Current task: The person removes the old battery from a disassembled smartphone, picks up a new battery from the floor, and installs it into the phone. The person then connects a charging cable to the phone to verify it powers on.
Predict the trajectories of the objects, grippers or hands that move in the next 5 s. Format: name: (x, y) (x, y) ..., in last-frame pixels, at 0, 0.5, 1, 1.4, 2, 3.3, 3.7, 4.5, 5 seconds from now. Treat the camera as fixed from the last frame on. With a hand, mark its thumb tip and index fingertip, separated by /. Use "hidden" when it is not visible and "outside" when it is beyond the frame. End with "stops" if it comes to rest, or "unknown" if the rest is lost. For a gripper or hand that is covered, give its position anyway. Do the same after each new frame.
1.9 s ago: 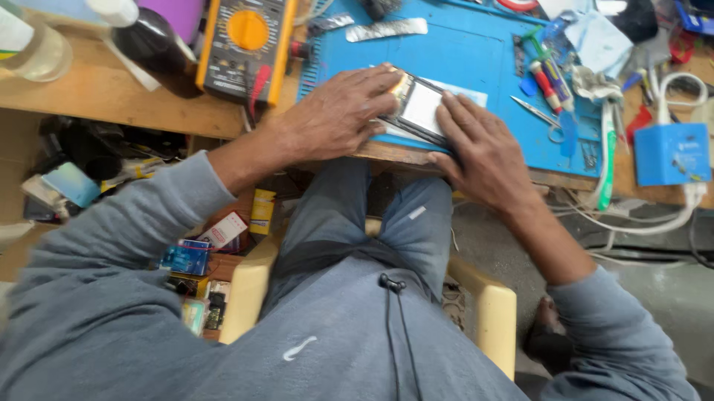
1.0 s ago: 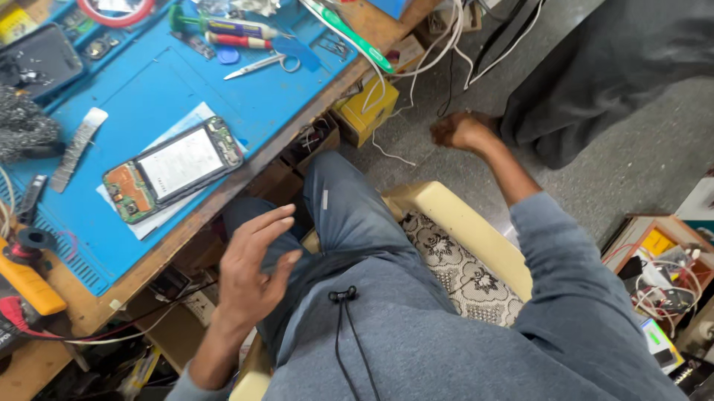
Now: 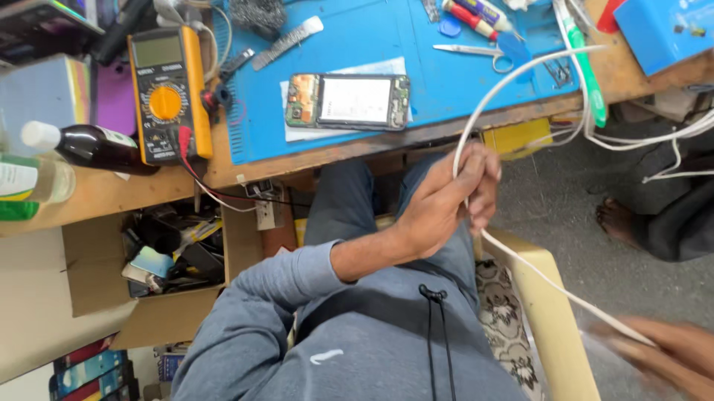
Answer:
smartphone with open back: (347, 102) (347, 102) (343, 111) (329, 101) outside (312, 45) (306, 44) (430, 119) (452, 181)
white charging cable: (466, 167) (490, 226) (533, 149) (533, 149) (420, 134) (526, 199) (521, 201) (481, 221) (497, 251)
left hand: (472, 173)/(485, 189) (425, 270)/(423, 254) (313, 147)/(302, 91) (301, 126)/(294, 98) (350, 89)/(354, 37) (324, 83)/(331, 70) (332, 91)/(336, 77) (414, 141)/(413, 97) (440, 151)/(455, 131)
right hand: (577, 311)/(572, 307) (620, 287)/(627, 281) (381, 150)/(385, 103) (379, 106)/(362, 84) (412, 54)/(410, 15) (371, 122)/(376, 102) (373, 126)/(379, 110) (444, 165)/(447, 142) (463, 192)/(470, 157)

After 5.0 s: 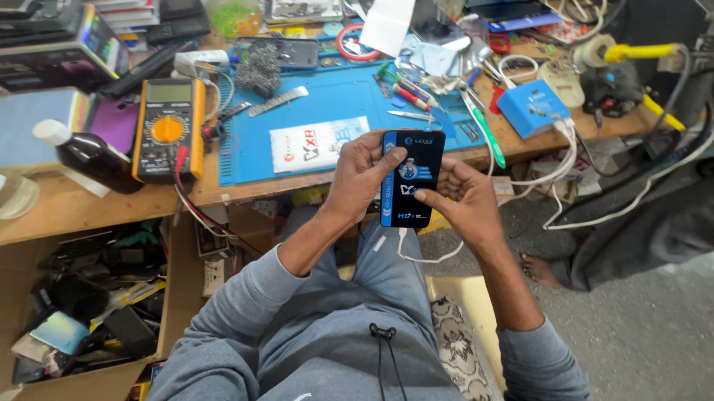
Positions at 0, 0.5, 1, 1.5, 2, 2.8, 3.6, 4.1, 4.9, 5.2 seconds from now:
smartphone with open back: (412, 179) (429, 226) (435, 266) (434, 295) (437, 281) (435, 257) (428, 225) (433, 210) stops
white charging cable: (448, 255) (457, 280) (465, 314) (474, 343) (473, 340) (472, 331) (465, 326) (464, 325) (464, 328) (470, 325)
left hand: (403, 150)/(412, 139) (428, 198)/(434, 180) (450, 245)/(455, 219) (450, 280)/(447, 273) (433, 259)/(431, 232) (417, 258)/(418, 244) (411, 268)/(412, 255) (414, 271)/(413, 260) (415, 273)/(419, 265) (400, 265)/(410, 254)
right hand: (419, 195)/(422, 169) (431, 235)/(435, 216) (438, 269)/(440, 249) (433, 286)/(436, 267) (438, 281)/(441, 264) (437, 283)/(437, 250) (431, 281)/(429, 251) (437, 271)/(437, 244) (424, 277)/(433, 242) (444, 268)/(432, 242)

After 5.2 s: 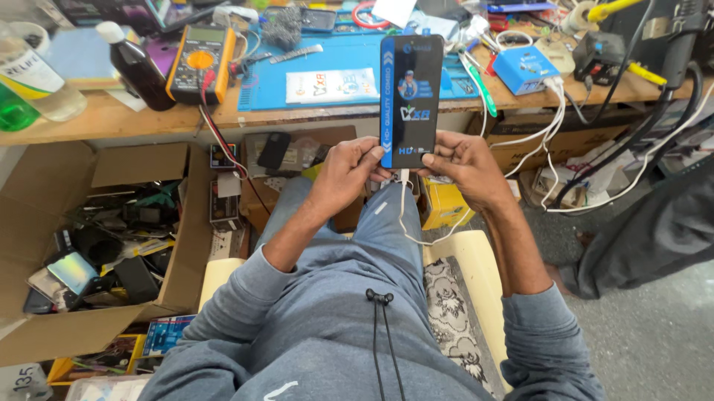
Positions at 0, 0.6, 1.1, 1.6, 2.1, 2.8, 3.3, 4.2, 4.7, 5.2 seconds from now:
smartphone with open back: (411, 102) (401, 123) (391, 134) (399, 134) (393, 145) (403, 165) (411, 167) (369, 131) (397, 160) (370, 108)
white charging cable: (448, 234) (440, 244) (436, 242) (439, 240) (445, 236) (436, 244) (455, 242) (451, 247) (450, 255) (439, 247)
left hand: (381, 148)/(392, 145) (374, 136)/(381, 148) (374, 93)/(377, 90) (372, 97)/(377, 71) (366, 85)/(369, 92) (401, 132)/(404, 122) (413, 141)/(416, 130) (348, 102)/(347, 85) (385, 178)/(394, 158) (366, 130)/(365, 120)
right hand: (423, 159)/(413, 140) (424, 151)/(425, 135) (412, 161)/(413, 144) (416, 159)/(415, 145) (412, 167)/(409, 148) (449, 134)/(439, 127) (457, 146)/(446, 139) (401, 160)/(397, 149) (438, 131)/(432, 154) (406, 160)/(403, 148)

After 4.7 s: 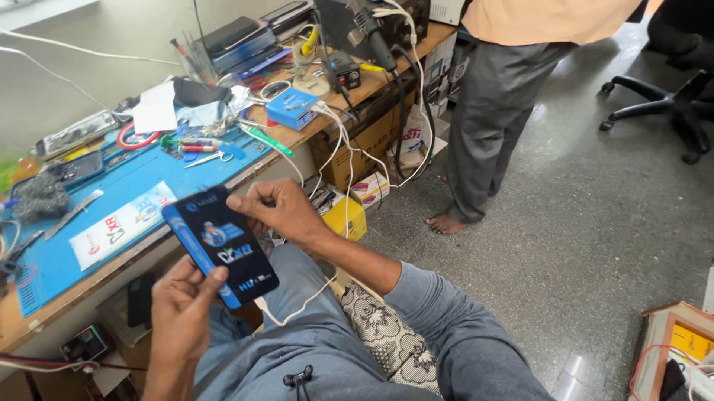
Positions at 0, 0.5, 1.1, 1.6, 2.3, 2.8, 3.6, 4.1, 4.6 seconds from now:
smartphone with open back: (221, 247) (162, 222) (205, 189) (193, 210) (217, 199) (213, 197) (209, 193) stops
white charging cable: (324, 287) (313, 287) (306, 280) (303, 293) (313, 279) stops
left hand: (223, 268)/(221, 246) (173, 242)/(167, 233) (203, 238)/(202, 227) (116, 188)/(144, 212) (228, 241)/(224, 231) (220, 236)/(220, 228) (227, 243)/(229, 235) (228, 237)/(233, 231) (227, 237)/(231, 232)
right hand: (234, 204)/(248, 221) (230, 242)/(224, 231) (241, 224)/(231, 205) (238, 237)/(226, 221) (241, 208)/(244, 205) (242, 238)/(232, 204) (250, 247)/(222, 200) (242, 249)/(225, 198) (246, 245)/(228, 199)

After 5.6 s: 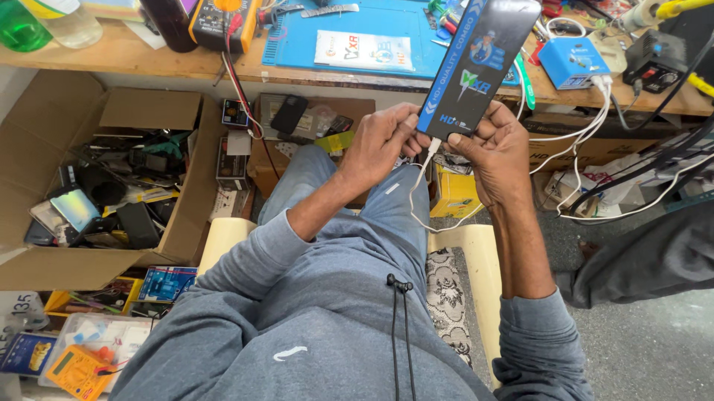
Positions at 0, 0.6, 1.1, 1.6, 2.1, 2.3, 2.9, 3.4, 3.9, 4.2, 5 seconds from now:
smartphone with open back: (477, 67) (471, 72) (419, 105) (416, 110) (425, 102) (416, 92) (406, 28) (380, 31) outside (419, 14) (397, 28)
white charging cable: (455, 226) (458, 224) (441, 234) (454, 230) (444, 174) (430, 159) (473, 41) (420, 77) (388, 64) (398, 96) (403, 77)
left hand: (416, 114)/(429, 117) (417, 101)/(414, 108) (411, 20)/(415, 29) (415, 39)/(411, 48) (423, 37)/(423, 45) (417, 30)/(410, 40) (392, 39)/(388, 1) (373, 40)/(371, 19) (383, 21)/outside (382, 29)/(390, 28) (382, 11)/(388, 6)
right hand: (451, 135)/(465, 104) (436, 143)/(446, 110) (411, 166)/(409, 134) (417, 163)/(413, 142) (423, 139)/(420, 130) (412, 129)/(412, 116) (405, 66)/(414, 42) (415, 45)/(416, 46) (419, 14)/(414, 13) (435, 41)/(419, 43) (401, 62)/(407, 58)

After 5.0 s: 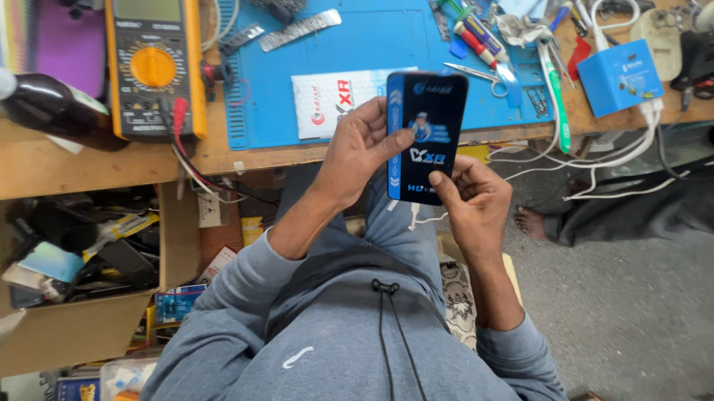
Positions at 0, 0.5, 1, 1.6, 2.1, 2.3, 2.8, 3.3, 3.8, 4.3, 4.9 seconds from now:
smartphone with open back: (426, 138) (417, 200) (416, 206) (411, 227) (418, 215) (443, 149) (445, 144) (437, 226) (427, 75) (351, 86) (354, 85)
white charging cable: (441, 217) (529, 162) (527, 165) (542, 158) (542, 180) (514, 185) (513, 187) (513, 196) (495, 223) (470, 175) (511, 157)
left hand: (411, 139)/(415, 117) (389, 208)/(386, 180) (382, 218)/(379, 197) (380, 237)/(375, 220) (404, 207)/(397, 193) (430, 145)/(431, 121) (437, 132)/(445, 107) (423, 215)/(428, 201) (318, 85)/(290, 7) (367, 150)/(369, 85) (397, 153)/(409, 95)
right hand: (431, 173)/(437, 162) (471, 190)/(458, 192) (468, 195)/(455, 199) (451, 181)/(477, 170) (433, 205)/(448, 184) (413, 201)/(418, 188) (414, 203)/(422, 198) (468, 295)/(458, 209) (449, 148)/(475, 79) (390, 139)/(402, 70) (422, 113)/(425, 101)

